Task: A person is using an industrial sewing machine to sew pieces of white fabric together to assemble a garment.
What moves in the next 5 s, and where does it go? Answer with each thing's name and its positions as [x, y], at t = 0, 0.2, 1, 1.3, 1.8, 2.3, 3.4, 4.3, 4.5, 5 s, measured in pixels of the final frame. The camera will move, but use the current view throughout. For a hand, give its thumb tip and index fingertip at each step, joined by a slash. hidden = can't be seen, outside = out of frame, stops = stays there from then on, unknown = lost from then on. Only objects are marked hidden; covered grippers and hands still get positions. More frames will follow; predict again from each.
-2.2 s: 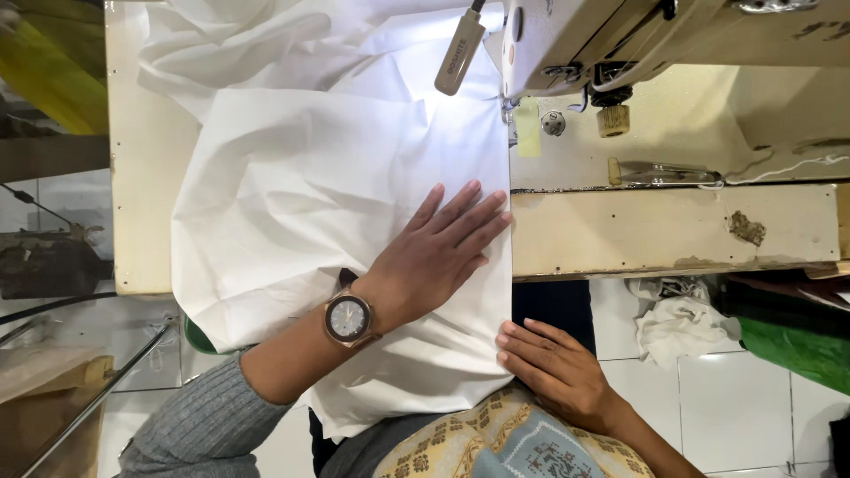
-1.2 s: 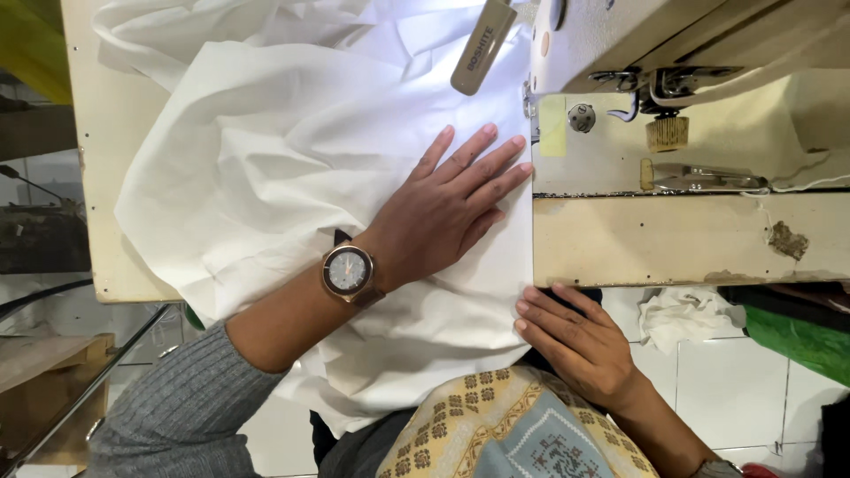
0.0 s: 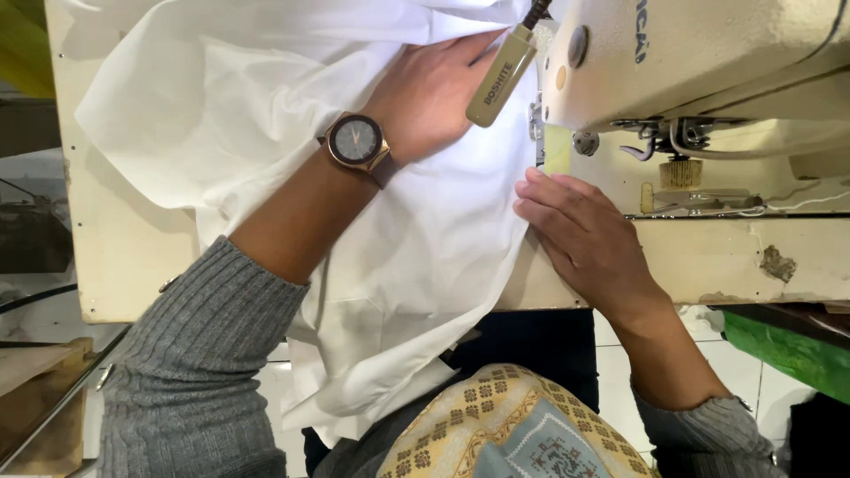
white fabric garment: [372, 199] [375, 199] [350, 232] [343, 269] [301, 324] [302, 313] [362, 221] [364, 194] [358, 192] [365, 177]
left hand: [488, 81]/[511, 49] [508, 56]/[524, 26] [430, 381]/[401, 344] [394, 354]/[397, 331] [338, 440]/[351, 435] [352, 467]/[360, 462] [499, 238]/[526, 206] [494, 227]/[531, 195] [494, 215]/[532, 184] [506, 176]/[532, 149]
right hand: [533, 221]/[518, 208] [533, 198]/[518, 192] [510, 264]/[491, 256] [498, 319]/[474, 318] [373, 382]/[347, 370] [388, 394]/[382, 383] [538, 412]/[518, 394] [539, 374]/[513, 357] [536, 363]/[517, 349] [539, 327]/[520, 316]

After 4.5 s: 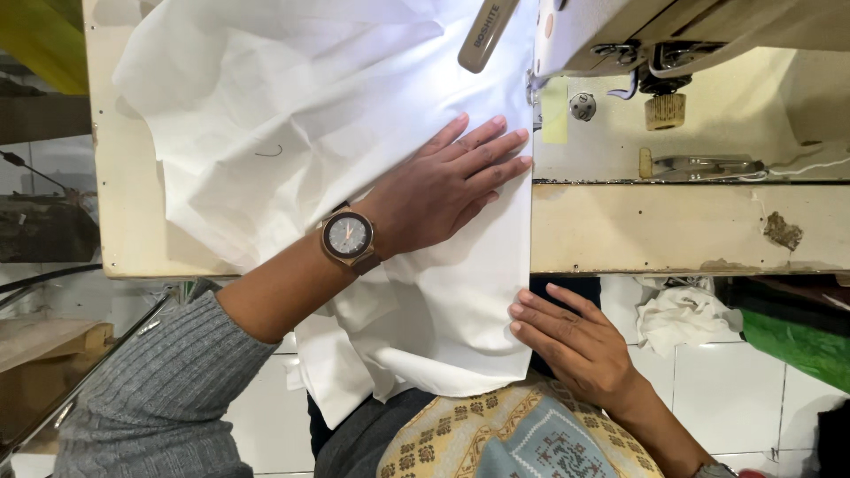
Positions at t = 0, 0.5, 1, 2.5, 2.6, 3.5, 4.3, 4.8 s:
white fabric garment: [359, 166] [365, 150] [373, 135] [390, 140] [391, 136] [370, 172] [317, 202] [309, 209]
left hand: [492, 193]/[528, 161] [502, 150]/[527, 124] [499, 110]/[521, 79] outside unknown
right hand: [532, 338]/[513, 324] [535, 301]/[515, 291] [536, 261]/[516, 251] [531, 148]/[508, 140] [528, 147]/[507, 138] [539, 251]/[521, 248] [389, 361]/[362, 353] [485, 165]/[472, 153]

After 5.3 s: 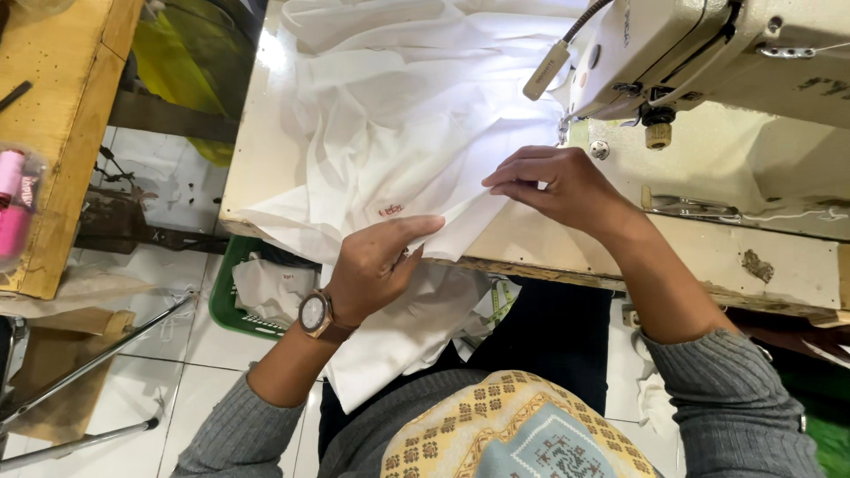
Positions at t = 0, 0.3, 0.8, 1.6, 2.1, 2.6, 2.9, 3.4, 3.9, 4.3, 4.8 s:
white fabric garment: [405, 166] [433, 152] [428, 145] [421, 139] [418, 123] [418, 106] [424, 95] [431, 94] [446, 110] stops
left hand: [422, 239]/[442, 226] [484, 281]/[509, 262] [531, 218]/[552, 179] [538, 211]/[559, 175] [538, 188]/[558, 148] [543, 153]/[551, 126] [543, 132]/[555, 104] [536, 119]/[552, 90] [540, 226]/[552, 188] [522, 208]/[535, 196] [521, 208]/[530, 197]
right hand: [495, 188]/[484, 185] [529, 223]/[521, 219] [556, 253]/[543, 246] [565, 244]/[550, 234] [556, 221]/[544, 209] [560, 200]/[546, 184] [558, 183]/[547, 167] [560, 166]/[550, 158] [556, 183]/[545, 174] [549, 191]/[541, 184] [538, 202]/[532, 196]

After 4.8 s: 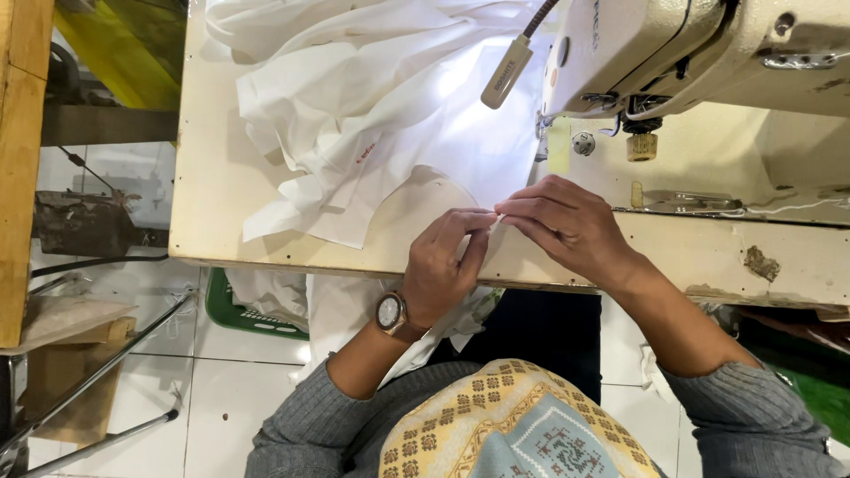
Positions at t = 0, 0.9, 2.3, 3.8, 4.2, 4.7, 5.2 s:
white fabric garment: [392, 119] [394, 110] [381, 101] [377, 96] [374, 90] [373, 86] [369, 81]
left hand: [487, 227]/[495, 215] [516, 225]/[518, 214] [515, 189]/[533, 144] [507, 165]/[526, 148] [500, 142]/[528, 123] [502, 134]/[517, 125] [493, 113]/[511, 107]
right hand: [506, 218]/[498, 213] [522, 247]/[517, 239] [533, 206]/[524, 189] [534, 184]/[531, 165] [529, 178]/[525, 144] [528, 179]/[523, 156] [549, 162]/[547, 145]

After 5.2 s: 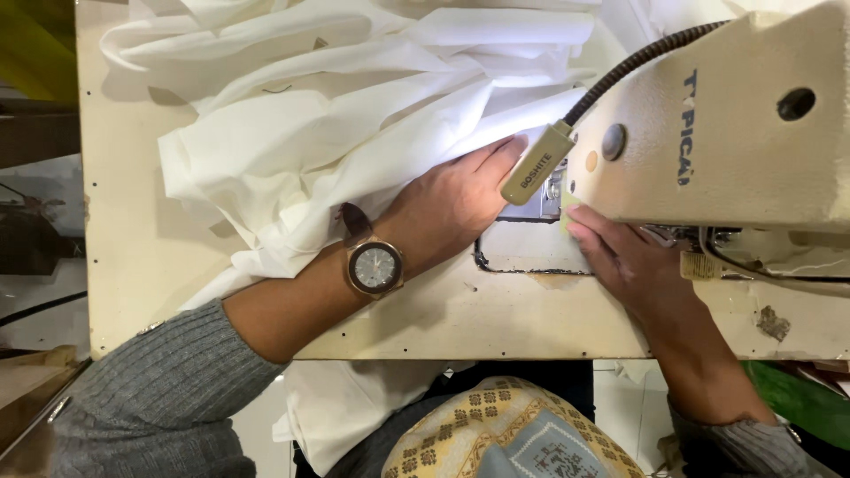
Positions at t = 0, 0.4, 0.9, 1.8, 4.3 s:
white fabric garment: [345, 133] [340, 125] [332, 138] [300, 142] outside
metal thread snips: hidden hidden [690, 292] [495, 261] outside
left hand: [504, 177]/[525, 168] [455, 169]/[485, 188] [458, 161]/[474, 194] [440, 154]/[442, 143] outside
right hand: [568, 232]/[565, 211] [686, 245]/[691, 234] [713, 286]/[714, 270] [519, 210]/[533, 180] outside

